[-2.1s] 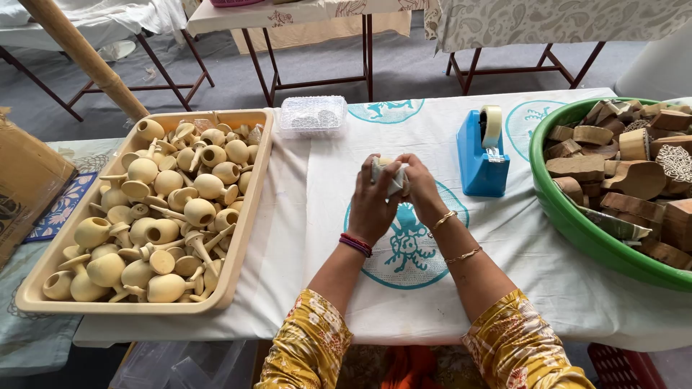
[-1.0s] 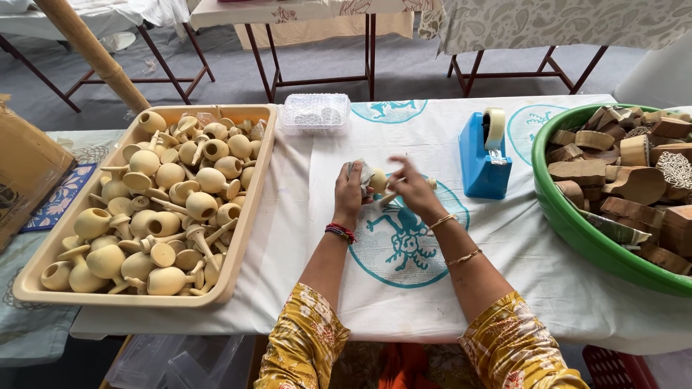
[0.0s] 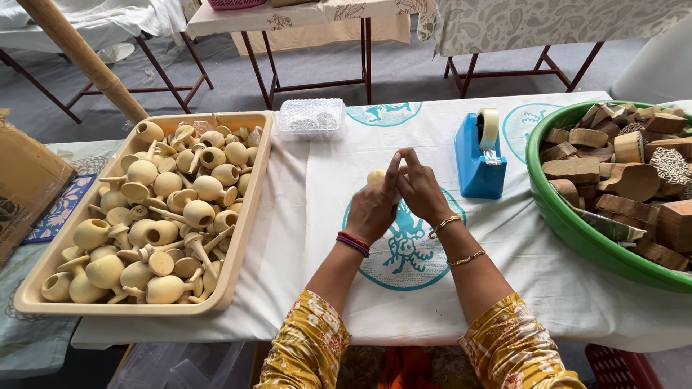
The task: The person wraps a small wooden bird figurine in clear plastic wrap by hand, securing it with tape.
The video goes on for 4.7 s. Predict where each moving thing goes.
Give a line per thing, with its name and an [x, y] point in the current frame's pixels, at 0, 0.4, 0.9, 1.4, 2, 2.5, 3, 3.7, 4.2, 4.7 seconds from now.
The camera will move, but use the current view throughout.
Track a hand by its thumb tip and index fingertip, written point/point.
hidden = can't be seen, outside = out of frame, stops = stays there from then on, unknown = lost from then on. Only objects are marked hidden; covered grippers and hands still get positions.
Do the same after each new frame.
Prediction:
pointed wooden spire lid: hidden hidden hidden [371, 191] [363, 185] [360, 172] [357, 191] [351, 190] [349, 193] [352, 198]
crumpled grey cloth: [375, 192] [389, 202] [410, 182] [355, 191] [354, 179] [345, 171] [345, 174] [340, 175] [340, 178] [344, 183]
left hand: [396, 195]/[394, 155] [382, 178]/[390, 159] [415, 195]/[417, 174] [355, 164]/[356, 178] [354, 163]/[355, 179] [341, 161]/[345, 157] [345, 163]/[356, 160] [332, 159]/[347, 165] [334, 162]/[348, 169] [339, 165]/[348, 178]
right hand: [395, 168]/[397, 157] [403, 167]/[401, 164] [414, 162]/[410, 165] [364, 201]/[369, 184] [364, 199]/[361, 187] [370, 190]/[365, 174] [357, 204]/[351, 194] [359, 194]/[346, 197] [347, 205]/[347, 207] [344, 215]/[354, 208]

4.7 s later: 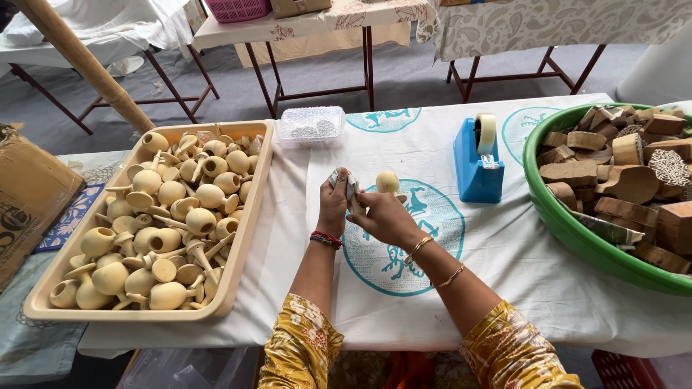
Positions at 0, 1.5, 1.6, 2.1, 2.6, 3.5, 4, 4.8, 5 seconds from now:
pointed wooden spire lid: [356, 202] hidden [373, 184] [365, 188] [360, 193] [368, 194] [373, 167] [391, 196] [395, 198]
crumpled grey cloth: [347, 187] [365, 172] [364, 173] [360, 179] [357, 190] [368, 189] [375, 188] stops
left hand: [342, 169]/[351, 183] [370, 175]/[374, 177] [365, 172]/[371, 178] [351, 169]/[363, 176] [350, 174]/[363, 191] [354, 172]/[369, 191] [360, 170]/[376, 161] [387, 184]/[378, 163] [388, 184]/[384, 167]
right hand: [348, 219]/[357, 211] [376, 183]/[372, 197] [374, 191]/[371, 194] [370, 183]/[371, 198] [362, 201]/[363, 192] [370, 200]/[371, 193] [387, 170]/[384, 169] [386, 173]/[380, 180] [392, 168]/[385, 177]

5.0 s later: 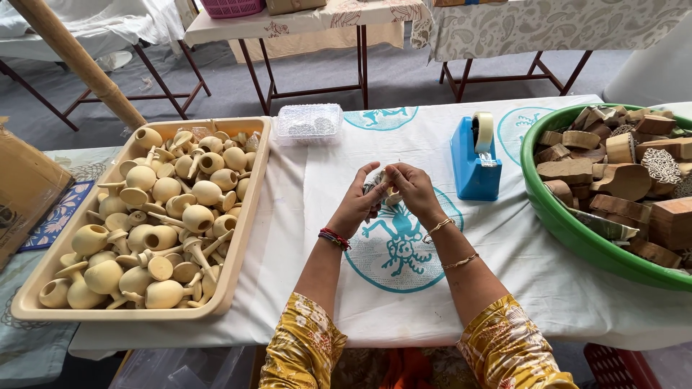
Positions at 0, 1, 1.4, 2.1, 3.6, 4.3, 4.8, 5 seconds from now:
round wooden pot with pedestal foot: [381, 176] [381, 176] [369, 184] [391, 193] [384, 194] [390, 195] [369, 200] [378, 183]
pointed wooden spire lid: [391, 197] [397, 162] [384, 188] [403, 158] [392, 171] [395, 170] [373, 176] [386, 152]
crumpled grey cloth: [374, 188] [336, 209] [324, 216] hidden hidden [357, 196] [356, 175] [361, 173]
left hand: [384, 183]/[380, 166] [341, 182]/[340, 187] [371, 183]/[361, 200] [390, 208]/[386, 183] [405, 206]/[390, 184] [366, 204]/[362, 191] [347, 173]/[361, 171] [359, 175]/[375, 171]
right hand: [388, 167]/[381, 175] [393, 175]/[390, 159] [384, 186]/[380, 182] [397, 176]/[396, 152] [391, 185]/[389, 179] [390, 214]/[385, 189] [364, 217]/[360, 184] [372, 196]/[373, 168]

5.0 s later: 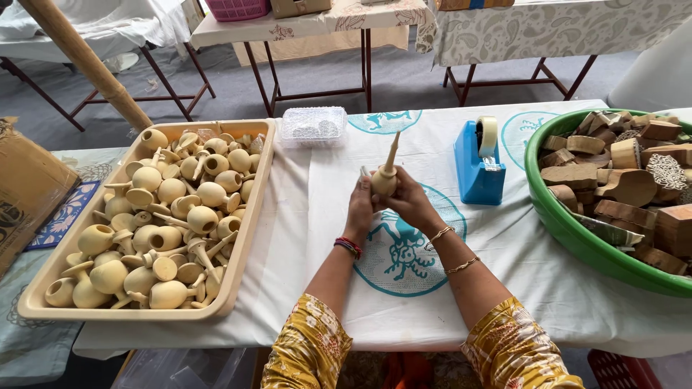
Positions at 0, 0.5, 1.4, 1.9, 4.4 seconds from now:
pointed wooden spire lid: [391, 155] [381, 164] [391, 161] [403, 146] [399, 164]
crumpled grey cloth: [365, 175] [368, 175] [376, 200] [374, 182] hidden
left hand: [363, 177]/[379, 173] [360, 177]/[380, 177] [368, 179]/[391, 189] [373, 181]/[389, 190] [356, 167]/[351, 166]
right hand: [377, 198]/[378, 170] [377, 212]/[370, 179] [382, 208]/[377, 176] [383, 193]/[386, 167] unknown

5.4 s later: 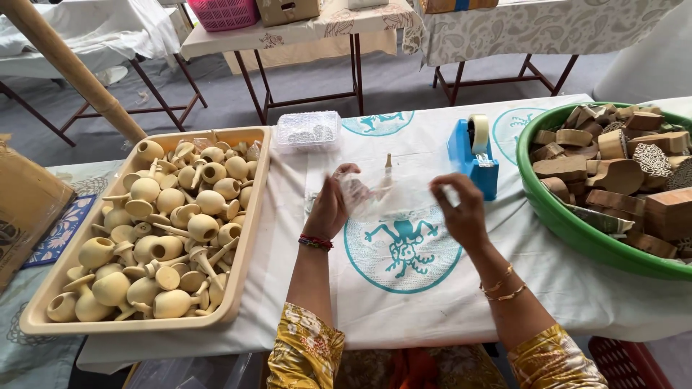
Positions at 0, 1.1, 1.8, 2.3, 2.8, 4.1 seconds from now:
round wooden pot with pedestal foot: [387, 188] [387, 188] [387, 188] [387, 188] [396, 180] [397, 211]
pointed wooden spire lid: [388, 165] [388, 165] [388, 165] [388, 165] [417, 164] [402, 176]
clear plastic bubble wrap sheet: [395, 197] [439, 241] [440, 258] [435, 277] [434, 279] [419, 240]
left hand: [334, 177]/[359, 170] [390, 243]/[403, 239] [415, 243]/[408, 235] [413, 256]/[402, 232] [405, 248]/[393, 195] [361, 181]/[376, 191]
right hand: [428, 192]/[432, 179] [486, 279]/[470, 267] [490, 286]/[467, 294] [394, 207]/[397, 174] [399, 191]/[401, 168] [401, 212]/[395, 200]

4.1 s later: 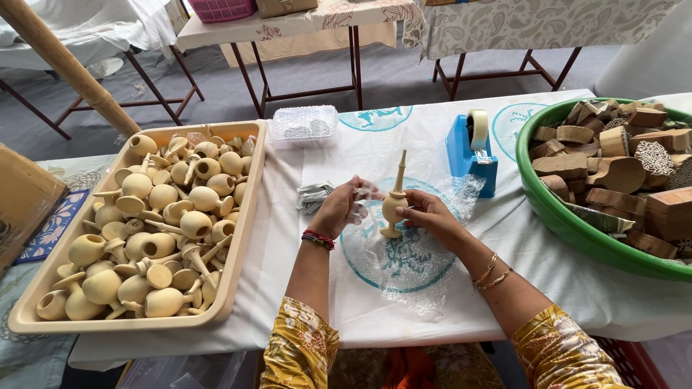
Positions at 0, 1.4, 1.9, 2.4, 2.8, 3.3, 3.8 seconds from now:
round wooden pot with pedestal foot: [395, 209] [397, 218] [395, 217] [395, 217] [396, 221] stops
pointed wooden spire lid: [400, 173] [372, 198] [366, 205] [351, 204] hidden hidden hidden
clear plastic bubble wrap sheet: [416, 238] [403, 206] [414, 203] [421, 203] [418, 206] [414, 209] [407, 209]
left hand: [359, 178]/[374, 188] [347, 213]/[347, 202] [321, 179]/[329, 167] [404, 224]/[407, 204] [389, 201]/[384, 182] [406, 246]/[412, 214] [403, 240]/[400, 204]
right hand: [399, 210]/[393, 197] [396, 230]/[391, 204] [394, 227]/[396, 206] [411, 218]/[404, 210] [433, 187]/[416, 208] [427, 206]/[425, 204] [408, 236]/[403, 206]

